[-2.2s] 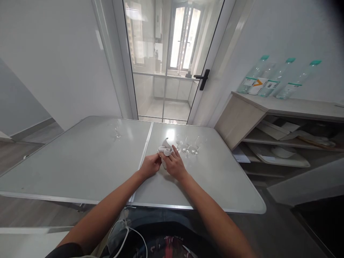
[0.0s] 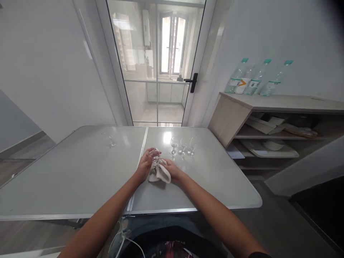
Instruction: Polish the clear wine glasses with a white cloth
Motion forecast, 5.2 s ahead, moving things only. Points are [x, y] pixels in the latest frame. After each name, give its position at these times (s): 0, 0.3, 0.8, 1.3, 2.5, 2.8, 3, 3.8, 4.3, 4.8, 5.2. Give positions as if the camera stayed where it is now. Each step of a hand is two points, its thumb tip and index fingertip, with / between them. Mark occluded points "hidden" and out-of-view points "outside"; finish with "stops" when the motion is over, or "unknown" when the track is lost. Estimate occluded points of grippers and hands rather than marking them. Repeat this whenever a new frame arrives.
white cloth: [160, 173] [157, 174] [160, 172] [160, 170] [162, 171] [161, 171] [163, 162] [162, 169] [162, 181] [178, 189] [201, 185]
clear wine glass: [154, 158] [154, 157] [153, 156] [152, 157] [155, 157] [152, 157] [151, 156] [154, 158] [152, 155] [175, 156] [195, 153]
left hand: [151, 156]/[154, 150] [150, 155]/[153, 150] [149, 154]/[152, 149] [152, 156]/[151, 148] [151, 161]/[156, 150] [153, 162]/[153, 149] [154, 161]/[150, 147] [157, 164]/[154, 149] [157, 159]/[152, 147] [158, 158]/[155, 147] [156, 155]/[156, 150]
right hand: [156, 164]/[156, 164] [156, 161]/[156, 165] [157, 160]/[157, 165] [161, 157]/[161, 162] [160, 162]/[158, 162] [160, 161]/[160, 160] [166, 154]/[165, 152] [162, 160]/[163, 159] [162, 175]/[153, 164] [176, 179]/[170, 165] [202, 175]/[193, 160]

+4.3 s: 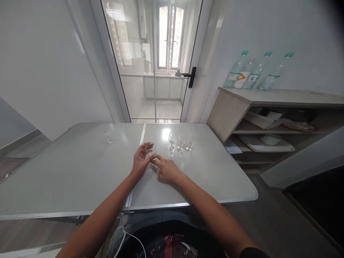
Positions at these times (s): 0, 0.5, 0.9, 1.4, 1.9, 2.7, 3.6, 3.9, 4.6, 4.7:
white cloth: [160, 178] [176, 185] [199, 180] [198, 180] [195, 184] [194, 184] [157, 164] [157, 168] [162, 159] [160, 159]
clear wine glass: [149, 152] [173, 152] [193, 149] stops
clear wine glass: [108, 136] [108, 136] [108, 136] [108, 136] [108, 136] [105, 135] [146, 158] [146, 157] [152, 153] [152, 155]
left hand: [155, 156]/[149, 144] [156, 155]/[153, 144] [154, 152]/[154, 147] [151, 150]/[152, 147] [116, 144]/[114, 141] [111, 136]/[106, 135] [144, 155]/[148, 151] [148, 157]/[146, 153] [148, 158]/[147, 149] [150, 161]/[149, 151]
right hand: [161, 171]/[151, 161] [175, 175]/[168, 161] [200, 170]/[191, 156] [199, 170]/[190, 155] [200, 176]/[192, 163] [197, 172]/[190, 164] [160, 158]/[156, 143] [158, 159]/[153, 150] [162, 150]/[163, 149] [159, 154]/[161, 151]

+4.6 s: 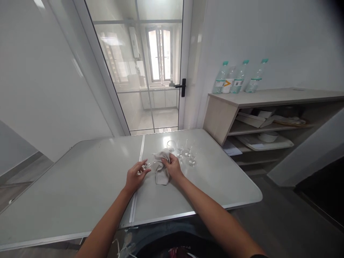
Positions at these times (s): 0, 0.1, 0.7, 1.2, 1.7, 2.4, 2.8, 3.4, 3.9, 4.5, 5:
white cloth: [162, 168] [160, 168] [158, 175] [159, 179] [160, 182] [154, 169] [147, 173] [151, 168] [157, 158] [143, 168] [144, 162]
clear wine glass: [152, 163] [152, 165] [152, 171] [153, 171] [154, 171] [147, 162] [141, 163] [143, 160] [145, 154] [148, 161] [148, 161]
left hand: [149, 169]/[147, 159] [151, 171]/[149, 162] [151, 171]/[153, 168] [152, 174]/[153, 169] [153, 176]/[153, 168] [146, 168]/[147, 162] [142, 169]/[143, 165] [146, 170]/[146, 163] [142, 162]/[143, 166] [145, 170]/[149, 170] [145, 171]/[142, 177]
right hand: [161, 159]/[163, 158] [159, 164]/[161, 160] [157, 168]/[153, 162] [157, 165]/[154, 161] [158, 163]/[156, 161] [154, 168]/[152, 155] [150, 178]/[141, 171] [156, 170]/[148, 164] [158, 158]/[162, 150] [160, 153]/[149, 160] [158, 154]/[148, 160]

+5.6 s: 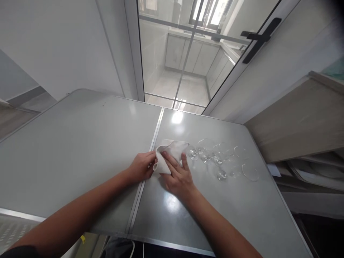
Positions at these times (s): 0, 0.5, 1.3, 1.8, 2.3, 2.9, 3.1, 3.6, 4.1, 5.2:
white cloth: [168, 155] [175, 170] [172, 163] [169, 163] [161, 175] [163, 176] [165, 162] [165, 164] [167, 164] [170, 166]
clear wine glass: [164, 166] [167, 166] [170, 159] [170, 156] [159, 156] [158, 155] [154, 154] [155, 154] [155, 156] [154, 161]
left hand: [157, 163]/[156, 166] [161, 170]/[159, 171] [164, 169]/[159, 176] [168, 168]/[166, 171] [155, 164]/[163, 148] [152, 162]/[159, 147] [156, 159]/[156, 144] [155, 161]/[157, 145] [157, 163]/[159, 146] [160, 175]/[155, 151]
right hand: [163, 171]/[156, 168] [174, 158]/[171, 161] [174, 166]/[171, 157] [165, 166]/[167, 158] [157, 170]/[156, 168] [161, 172]/[157, 171] [163, 172]/[162, 166] [163, 173]/[161, 168] [165, 171]/[165, 169] [166, 162]/[167, 166]

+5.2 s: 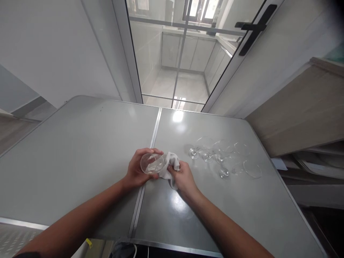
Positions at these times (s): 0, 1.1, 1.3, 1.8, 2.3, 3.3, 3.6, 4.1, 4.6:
white cloth: [170, 167] [167, 203] [167, 212] [164, 210] [163, 209] [167, 212] stops
clear wine glass: [153, 163] [146, 147] [165, 152] [192, 157] [206, 161] [195, 156] [169, 150] [97, 135] [89, 133]
clear wine glass: [197, 148] [197, 148] [197, 148] [197, 148] [197, 148] [201, 146] [171, 141] [97, 129] [91, 127]
clear wine glass: [212, 151] [212, 151] [212, 151] [212, 151] [212, 151] [207, 151] [180, 142] [105, 134] [100, 133]
left hand: [158, 178]/[153, 154] [157, 154]/[151, 137] [181, 163]/[180, 144] [210, 174]/[214, 156] [226, 172]/[234, 154] [204, 149]/[208, 153] [170, 139]/[175, 142] [95, 128]/[94, 126] [88, 126]/[85, 119]
right hand: [166, 163]/[167, 167] [161, 208]/[160, 200] [165, 221]/[161, 208] [160, 218]/[159, 206] [160, 218]/[160, 208] [163, 216]/[165, 210] [165, 214]/[170, 210] [163, 215]/[169, 211] [164, 215]/[168, 212]

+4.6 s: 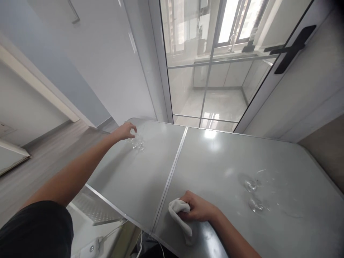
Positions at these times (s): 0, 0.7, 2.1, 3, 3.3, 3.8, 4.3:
white cloth: [181, 217] [180, 212] [182, 219] [179, 217] [179, 214] [192, 181] [204, 166]
clear wine glass: [271, 208] [271, 208] [151, 167] hidden hidden hidden hidden
clear wine glass: [260, 183] [260, 183] [152, 161] hidden hidden hidden hidden
left hand: [136, 138]/[135, 134] [217, 160]/[215, 157] [145, 157]/[145, 162] unknown
right hand: [180, 219]/[184, 218] [178, 214]/[176, 208] [181, 217]/[186, 216] [175, 221]/[185, 216] [176, 221]/[186, 215] [202, 174]/[194, 167] [211, 167]/[213, 157]

